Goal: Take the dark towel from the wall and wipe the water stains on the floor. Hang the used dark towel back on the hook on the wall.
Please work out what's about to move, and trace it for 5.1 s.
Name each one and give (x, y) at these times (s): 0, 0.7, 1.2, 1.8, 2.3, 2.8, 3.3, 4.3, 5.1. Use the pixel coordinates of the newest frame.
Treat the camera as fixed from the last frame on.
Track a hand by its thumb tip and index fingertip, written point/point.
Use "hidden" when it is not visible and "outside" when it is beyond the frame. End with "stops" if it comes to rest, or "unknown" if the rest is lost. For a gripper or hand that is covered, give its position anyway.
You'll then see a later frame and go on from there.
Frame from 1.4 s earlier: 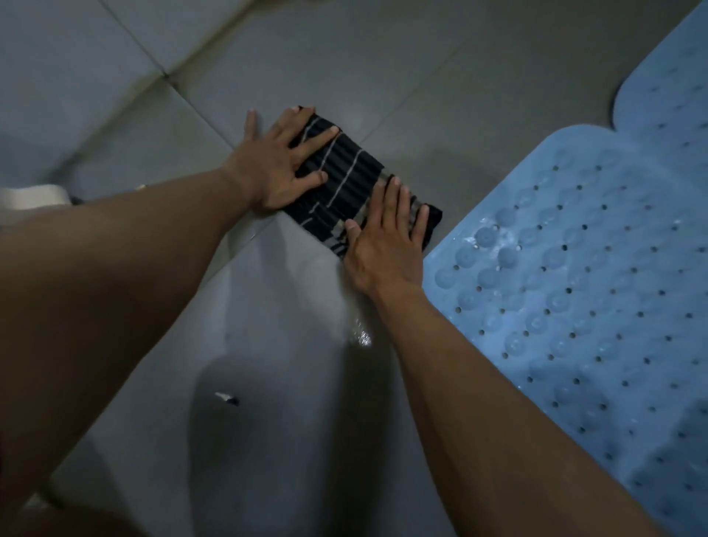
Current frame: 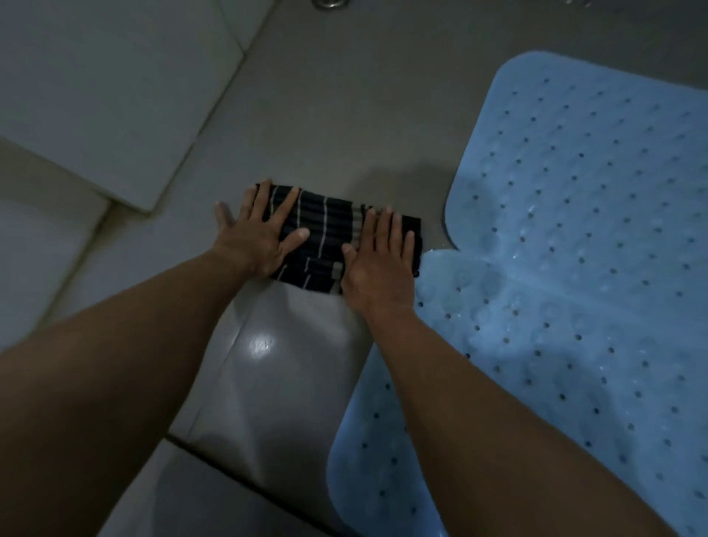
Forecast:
dark striped towel: (330, 241) (360, 161) (380, 120) (390, 89) (423, 45) (442, 35) outside hidden hidden
left hand: (305, 228)/(292, 187) (347, 144)/(340, 105) (368, 99)/(367, 62) (381, 73)/(379, 37) (410, 17)/outside outside outside unknown
right hand: (354, 241)/(378, 208) (382, 168)/(412, 142) (399, 124)/(432, 95) (413, 88)/(444, 63) (449, 39)/(477, 20) (491, 26)/(497, 19) outside unknown

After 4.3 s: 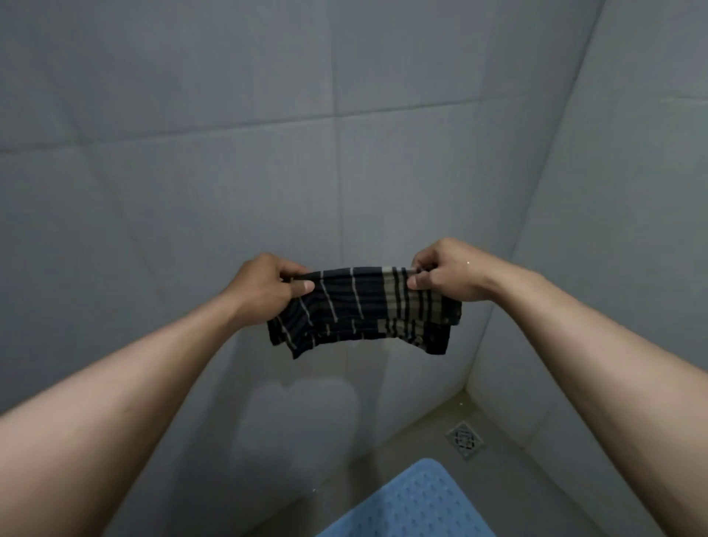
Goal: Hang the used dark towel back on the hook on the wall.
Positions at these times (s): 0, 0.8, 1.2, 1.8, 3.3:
dark striped towel: (363, 306) (671, 121) outside outside outside
left hand: (309, 286)/(316, 285) (604, 84)/(615, 86) (656, 48)/(659, 53) (677, 24)/outside (684, 49)/(699, 19)
right hand: (410, 282)/(421, 289) outside outside outside outside

